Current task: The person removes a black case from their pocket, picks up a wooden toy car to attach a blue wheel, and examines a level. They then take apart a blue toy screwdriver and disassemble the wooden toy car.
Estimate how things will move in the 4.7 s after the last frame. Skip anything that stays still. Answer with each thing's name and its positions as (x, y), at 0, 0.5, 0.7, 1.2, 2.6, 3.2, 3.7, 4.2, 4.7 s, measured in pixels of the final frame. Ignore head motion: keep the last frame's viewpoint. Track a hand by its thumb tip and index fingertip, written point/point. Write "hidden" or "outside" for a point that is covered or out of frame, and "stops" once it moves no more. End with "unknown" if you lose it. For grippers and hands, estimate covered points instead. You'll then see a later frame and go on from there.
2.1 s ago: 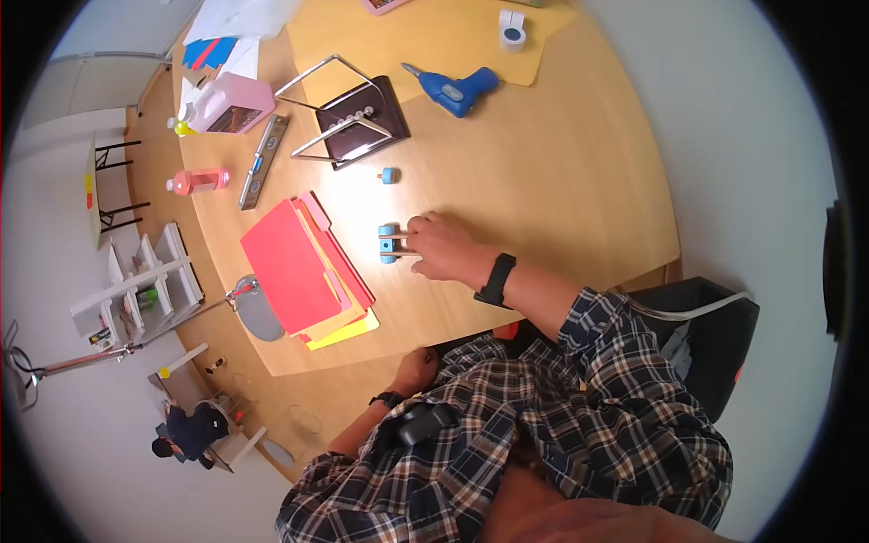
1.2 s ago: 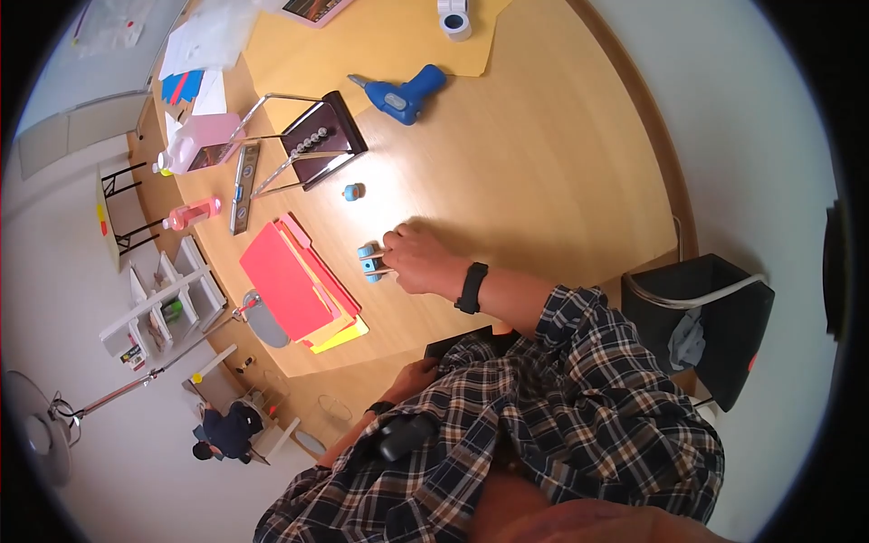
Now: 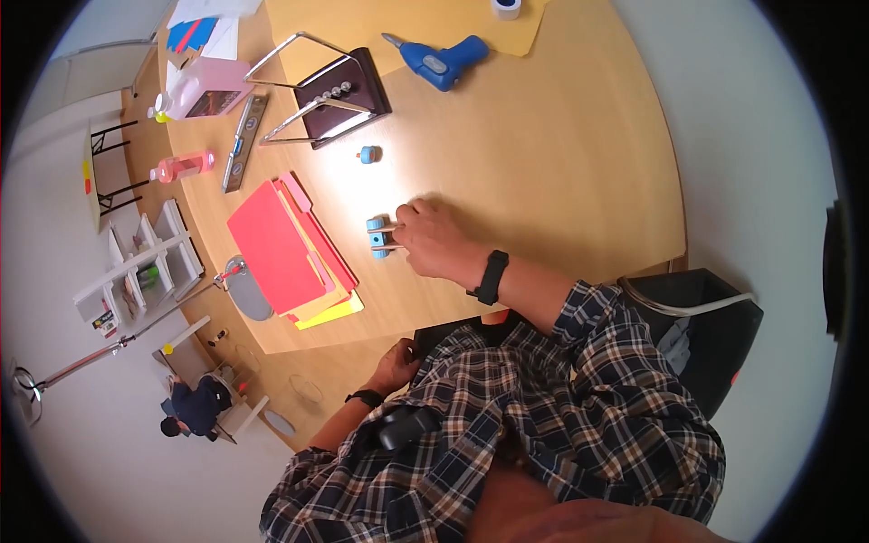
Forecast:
wooden toy car with blue wheels: (391, 236) (391, 236) (393, 238) (398, 226) (350, 239) (342, 233) (328, 237) (323, 230) (316, 223)
blue toy wheel with orange screw: (368, 155) (368, 155) (368, 155) (368, 155) (379, 182) (377, 213) (363, 226) (357, 216) (341, 220)
left hand: (419, 363)/(414, 350) (407, 370)/(404, 351) (383, 317)/(383, 300) (402, 243)/(381, 188) (337, 226)/(348, 200) (305, 218)/(323, 199) (286, 219)/(307, 202) (280, 216)/(302, 204) (275, 213)/(303, 200)
right hand: (416, 247)/(408, 242) (415, 242)/(408, 242) (414, 248)/(413, 244) (404, 243)/(419, 230) (378, 200)/(368, 179) (379, 230)/(363, 216) (367, 244)/(351, 225) (354, 232)/(360, 224) (351, 237)/(338, 224)

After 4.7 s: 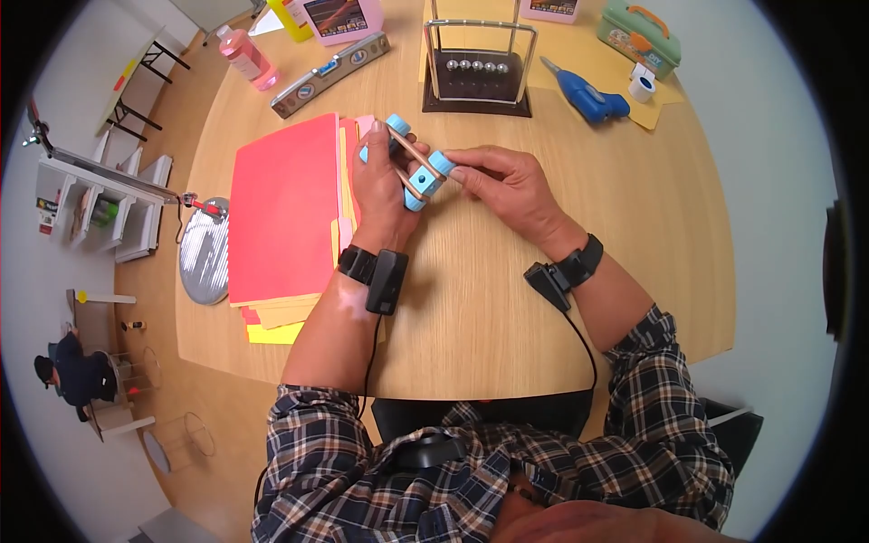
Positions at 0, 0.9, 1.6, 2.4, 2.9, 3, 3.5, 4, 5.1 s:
wooden toy car with blue wheels: (405, 160) (409, 161) (417, 162) (414, 157) (418, 159) (418, 158) (418, 157) (419, 150) (415, 138)
left hand: (376, 122)/(404, 133) (378, 123)/(407, 128) (384, 121)/(409, 128) (378, 121)/(409, 125) (385, 116)/(413, 127) (384, 118)/(412, 128) (382, 120)/(413, 125) (417, 132)/(427, 136) (436, 129)/(437, 136)
right hand: (455, 176)/(445, 160) (456, 179)/(446, 159) (454, 168)/(460, 175) (460, 174)/(451, 153) (457, 166)/(457, 166) (458, 165)/(458, 166) (456, 177)/(447, 152) (454, 165)/(444, 145) (460, 163)/(452, 141)

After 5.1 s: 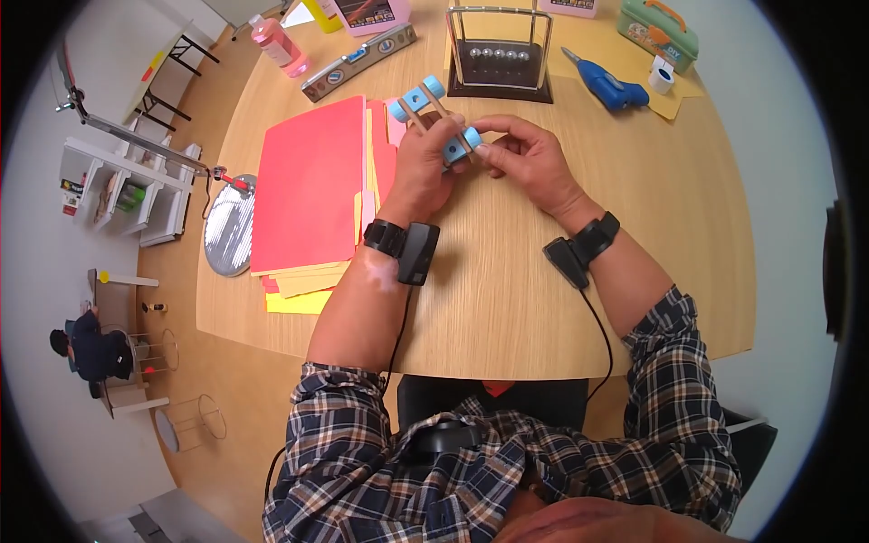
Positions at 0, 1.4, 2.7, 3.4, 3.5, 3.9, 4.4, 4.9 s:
right hand: (480, 150)/(473, 128) (487, 134)/(477, 125) (479, 142)/(475, 129) (486, 133)/(476, 126) (484, 137)/(474, 127) (487, 130)/(481, 139) (480, 143)/(478, 138) (482, 145)/(474, 131)

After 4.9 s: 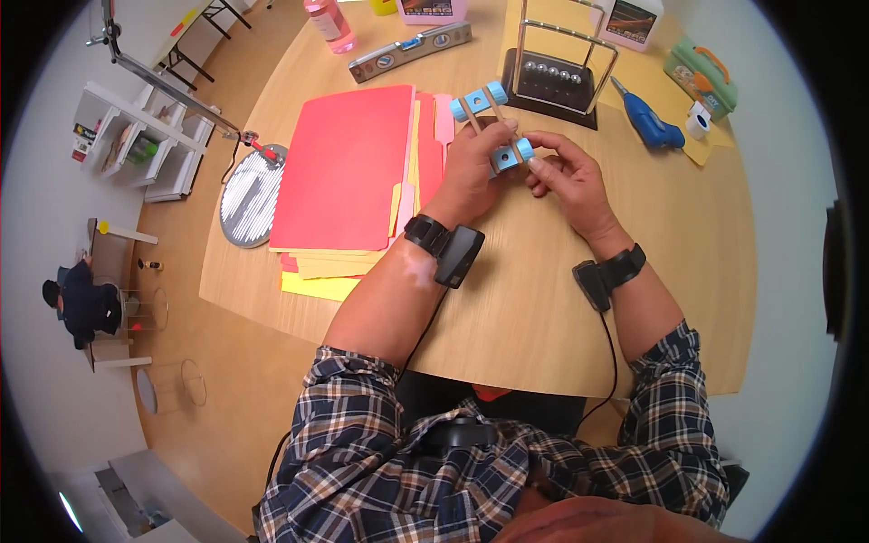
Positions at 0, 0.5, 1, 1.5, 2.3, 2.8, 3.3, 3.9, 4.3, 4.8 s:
wooden toy car with blue wheels: (493, 130) (488, 129) (494, 134) (495, 130) (500, 138) (505, 129) (492, 129) (503, 133) (520, 133) (514, 133)
blue toy wheel with orange screw: (524, 149) (523, 147) (526, 143) (527, 147) (531, 146) (534, 147) (526, 148) (532, 159) (544, 155) (528, 157)
left hand: (507, 119)/(512, 130) (503, 119)/(509, 128) (488, 115)/(513, 129) (494, 113)/(507, 119) (494, 118)/(530, 137) (500, 113)/(514, 120) (484, 110)/(503, 124) (496, 115)/(514, 126) (523, 132)/(528, 117) (525, 139)/(520, 110)

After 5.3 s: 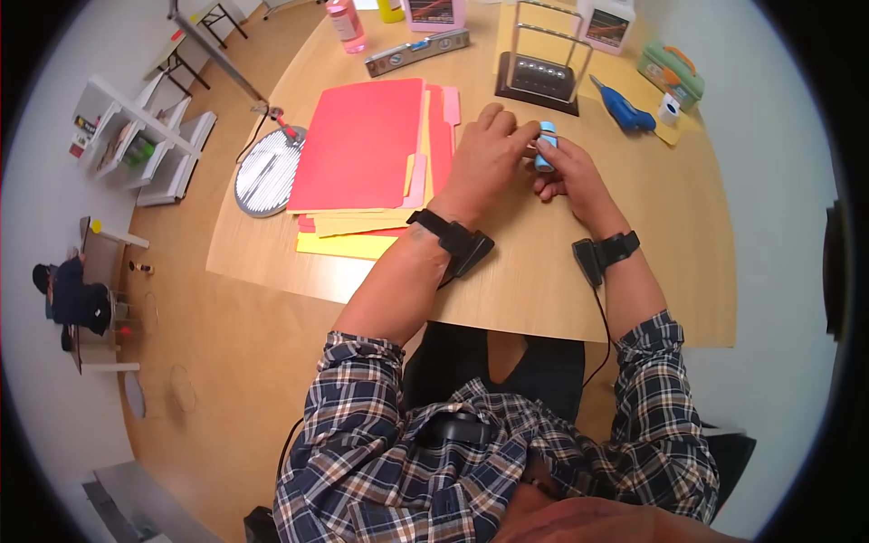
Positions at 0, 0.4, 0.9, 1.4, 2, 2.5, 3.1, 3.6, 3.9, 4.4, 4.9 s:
wooden toy car with blue wheels: (534, 144) (532, 163) (539, 154) (545, 151) (538, 158) (526, 167) (521, 162) (521, 169) (520, 172) (518, 167) (524, 198)
blue toy wheel with orange screw: (547, 128) (560, 148) (571, 144) (577, 144) (569, 147) (560, 153) (550, 160) (551, 167) (550, 169) (549, 196) (548, 223)
left hand: (526, 155)/(537, 127) (530, 167)/(505, 128) (517, 167)/(508, 138) (517, 159)/(517, 135) (511, 152)/(514, 153) (504, 144)/(515, 143) (495, 146)/(502, 151) (494, 153)/(501, 153) (494, 154)/(501, 154) (502, 155)/(507, 151) (518, 161)/(524, 164)
right hand: (544, 139)/(531, 150) (556, 163)/(547, 164) (565, 158)/(553, 156) (570, 157)/(558, 153) (561, 160)/(551, 159) (550, 163)/(541, 159) (479, 449)/(461, 436) (458, 426)/(467, 399) (462, 419)/(483, 393) (512, 212)/(509, 207) (537, 170)/(527, 158)

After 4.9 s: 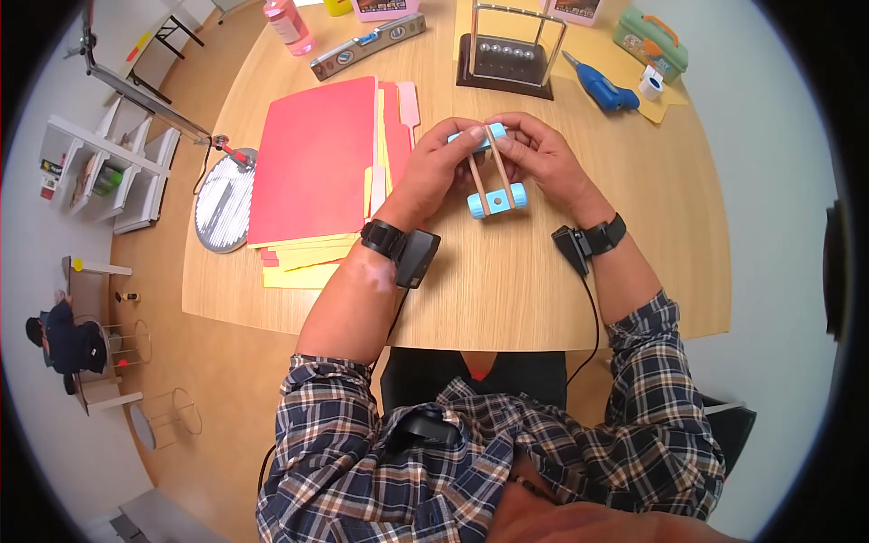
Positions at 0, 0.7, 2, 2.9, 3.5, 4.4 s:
wooden toy car with blue wheels: (489, 171) (470, 150) (462, 143) (456, 118) (456, 127) (439, 133)
blue toy wheel with orange screw: (519, 195) (504, 155) (499, 143) (487, 139) (481, 154) (474, 152)
left hand: (477, 130)/(485, 133) (443, 117)/(458, 116) (431, 118)/(442, 111) (459, 126)/(465, 144) (476, 138)/(466, 146) (464, 134)/(465, 146)
right hand: (498, 138)/(487, 127) (503, 147)/(490, 144) (493, 158)/(485, 141) (493, 152)/(491, 128) (483, 165)/(477, 147) (480, 164)/(472, 144)

